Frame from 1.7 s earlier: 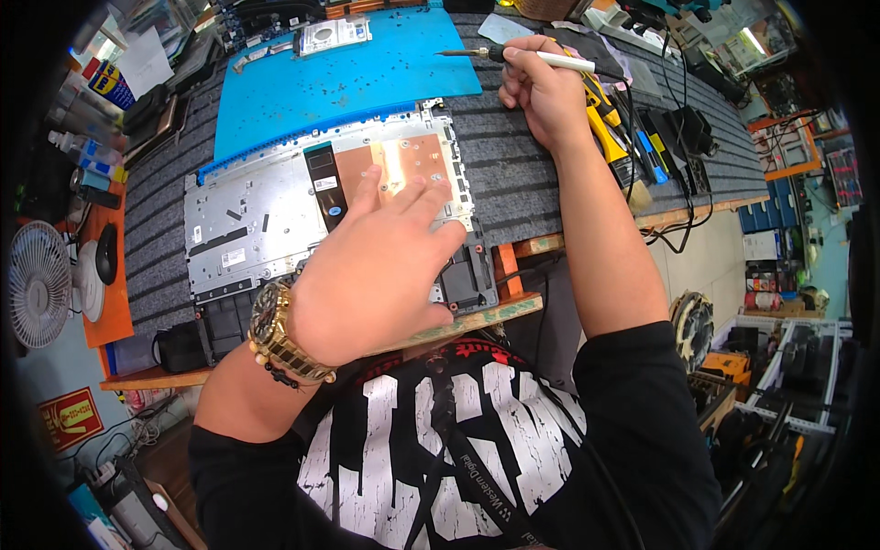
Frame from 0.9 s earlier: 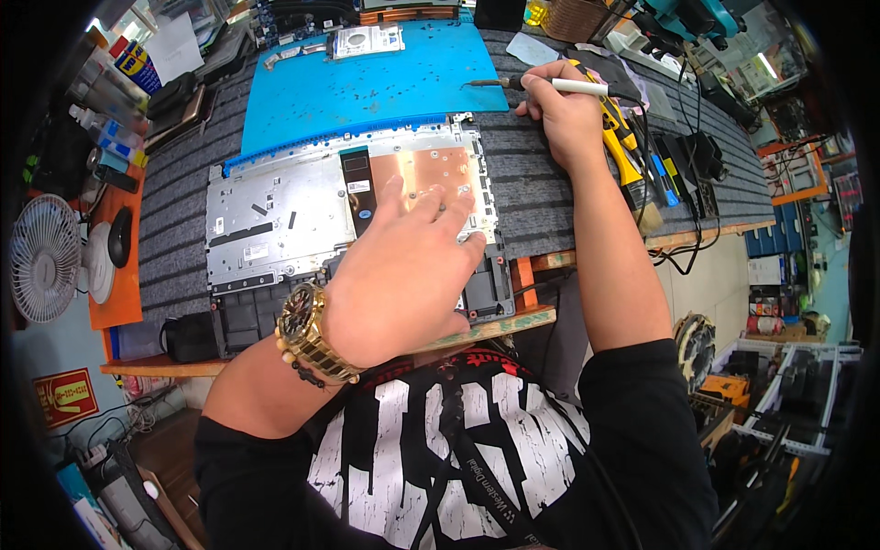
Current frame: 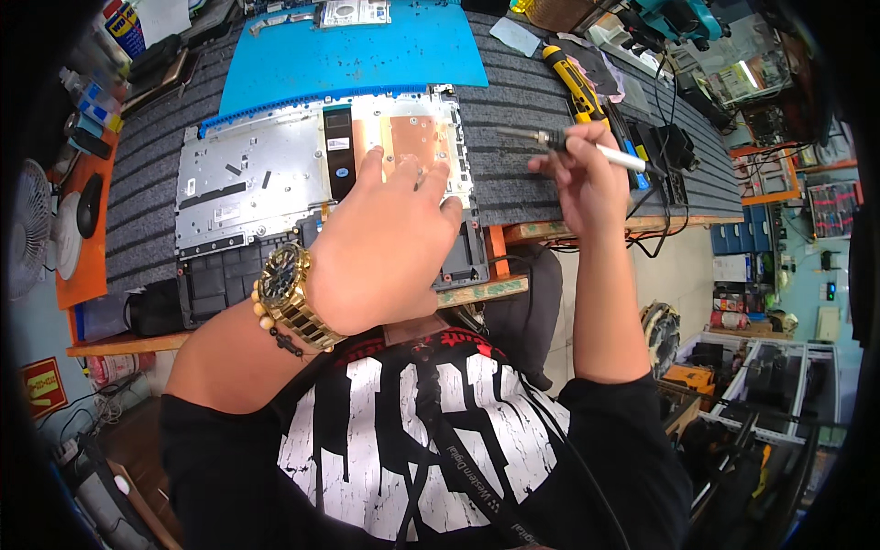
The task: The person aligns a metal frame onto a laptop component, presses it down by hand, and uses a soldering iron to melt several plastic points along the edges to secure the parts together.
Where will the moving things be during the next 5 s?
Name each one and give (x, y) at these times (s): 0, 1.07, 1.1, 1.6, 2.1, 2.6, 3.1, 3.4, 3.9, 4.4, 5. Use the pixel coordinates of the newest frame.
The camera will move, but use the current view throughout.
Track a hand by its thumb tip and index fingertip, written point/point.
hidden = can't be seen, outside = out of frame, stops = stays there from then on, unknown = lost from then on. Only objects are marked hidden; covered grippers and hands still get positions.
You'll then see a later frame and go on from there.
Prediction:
white-handled soldering iron: (580, 147) (559, 163) (559, 163) (557, 163) (560, 163) (560, 166) (558, 165) (559, 166) (558, 166) (562, 164) (529, 184)
right hand: (567, 139)/(570, 131) (544, 163)/(543, 150) (543, 163)/(543, 150) (540, 163)/(539, 153) (544, 164)/(544, 151) (543, 166)/(545, 152) (547, 163)/(547, 151) (549, 164)/(550, 152) (547, 163)/(547, 154) (552, 161)/(554, 146) (512, 217)/(488, 192)

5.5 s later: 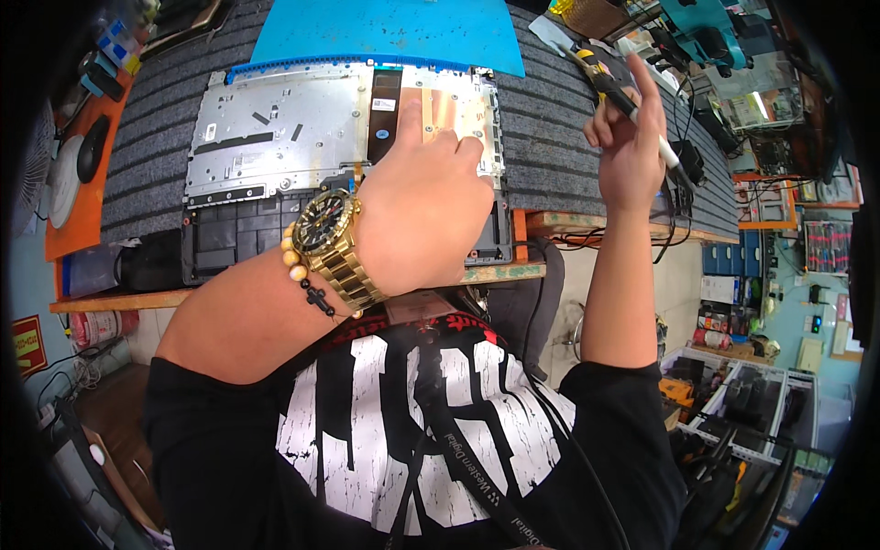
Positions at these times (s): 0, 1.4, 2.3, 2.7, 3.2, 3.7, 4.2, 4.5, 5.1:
white-handled soldering iron: (630, 110) (581, 76) (591, 216) (582, 221) (579, 222) (581, 222) (581, 221) (578, 222) (593, 207)
right hand: (646, 96)/(622, 59) (573, 61)/(566, 62) (585, 207)/(588, 198) (575, 213)/(579, 207) (570, 213)/(576, 207) (574, 211)/(578, 207) (575, 209)/(578, 208) (573, 207)/(576, 208) (556, 205)/(565, 172)

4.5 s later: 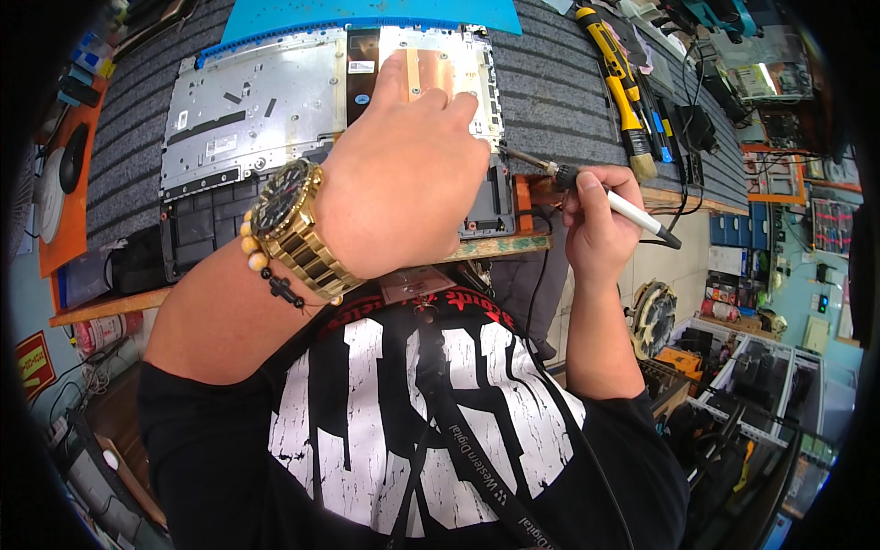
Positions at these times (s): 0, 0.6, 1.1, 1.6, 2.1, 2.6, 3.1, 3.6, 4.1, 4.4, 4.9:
white-handled soldering iron: (587, 188) (604, 172) (631, 145) (609, 31) (598, 36) (593, 34) (549, 2) (538, 7) (538, 6) (540, 6) (600, 77)
left hand: (426, 216)/(463, 149) (430, 218)/(466, 149) (429, 218)/(464, 151) (439, 219)/(468, 148) (426, 218)/(449, 149) (447, 238)/(450, 153) (454, 244)/(445, 163) (457, 245)/(442, 165) (456, 244)/(442, 166) (457, 241)/(444, 165) (445, 241)/(447, 157)
right hand: (581, 173)/(584, 174) (563, 170)/(572, 133) (608, 142)/(599, 106) (624, 19)/outside (603, 19)/outside (583, 23)/(582, 13) outside outside outside outside (588, 67)/(586, 59)

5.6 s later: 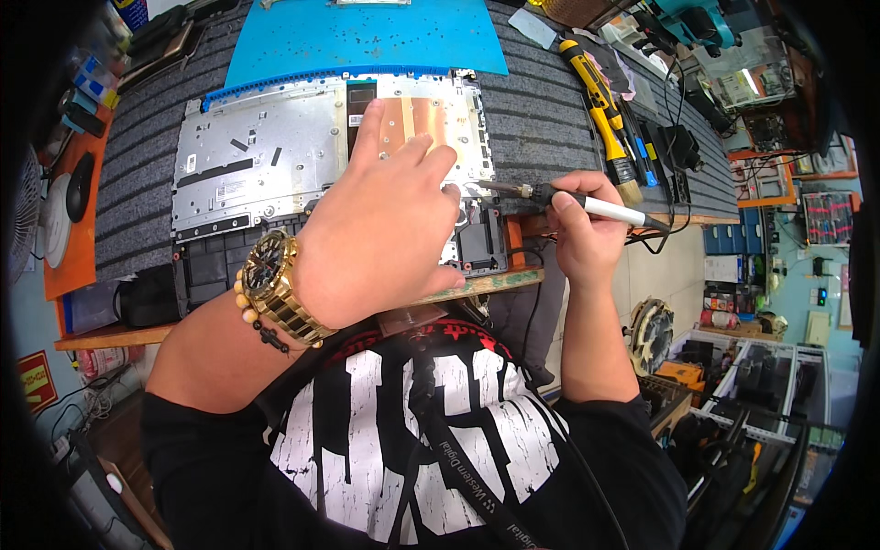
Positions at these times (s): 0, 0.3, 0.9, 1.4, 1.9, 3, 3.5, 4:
right hand: (552, 194)/(557, 184) (549, 197)/(554, 187) (545, 205)/(552, 192) (545, 205)/(550, 193) (548, 207)/(554, 192) (546, 204)/(551, 192) (544, 205)/(549, 193) (526, 203)/(535, 169)

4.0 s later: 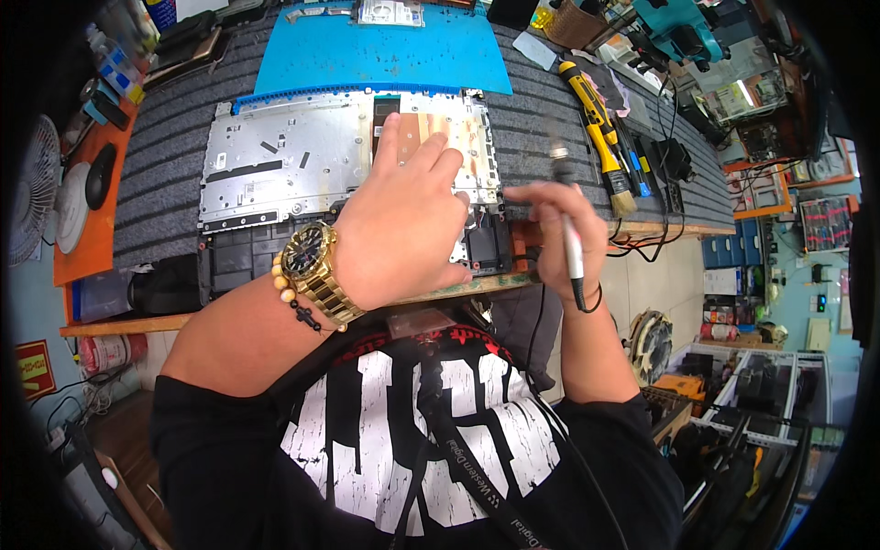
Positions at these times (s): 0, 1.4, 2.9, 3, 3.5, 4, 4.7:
white-handled soldering iron: (568, 206) (603, 157) (603, 162) (602, 162) (606, 158) (610, 163) (610, 166)
left hand: (454, 270)/(456, 200) (476, 277)/(466, 200) (88, 210)/(69, 207) (89, 205)/(70, 209) (97, 205)/(84, 214) (368, 287)/(377, 236) (439, 274)/(438, 212)
right hand: (528, 209)/(536, 179) (593, 150)/(592, 132) (596, 153)/(591, 135) (596, 152)/(590, 134) (612, 153)/(604, 127) (621, 158)/(617, 128) (615, 160)/(607, 141)

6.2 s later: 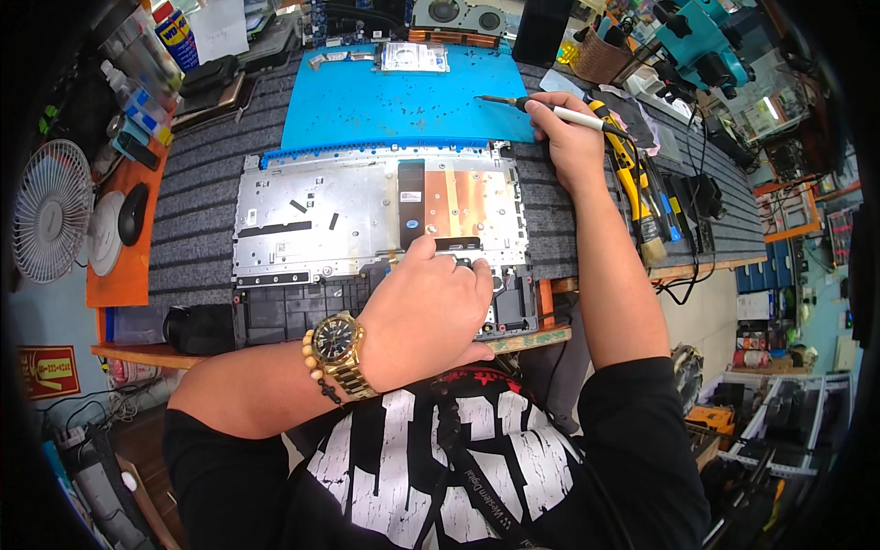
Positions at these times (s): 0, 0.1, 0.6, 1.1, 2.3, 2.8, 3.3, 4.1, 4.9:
white-handled soldering iron: (553, 110) (552, 110) (557, 110) (555, 109) (596, 132) (594, 249) (591, 249) (585, 255) (587, 257)
right hand: (525, 105)/(528, 100) (524, 105)/(527, 100) (533, 99)/(533, 100) (531, 98)/(531, 100) (584, 121)/(580, 121) (589, 242)/(586, 235) (583, 245)/(583, 237) (570, 254)/(572, 243) (574, 256)/(576, 245)

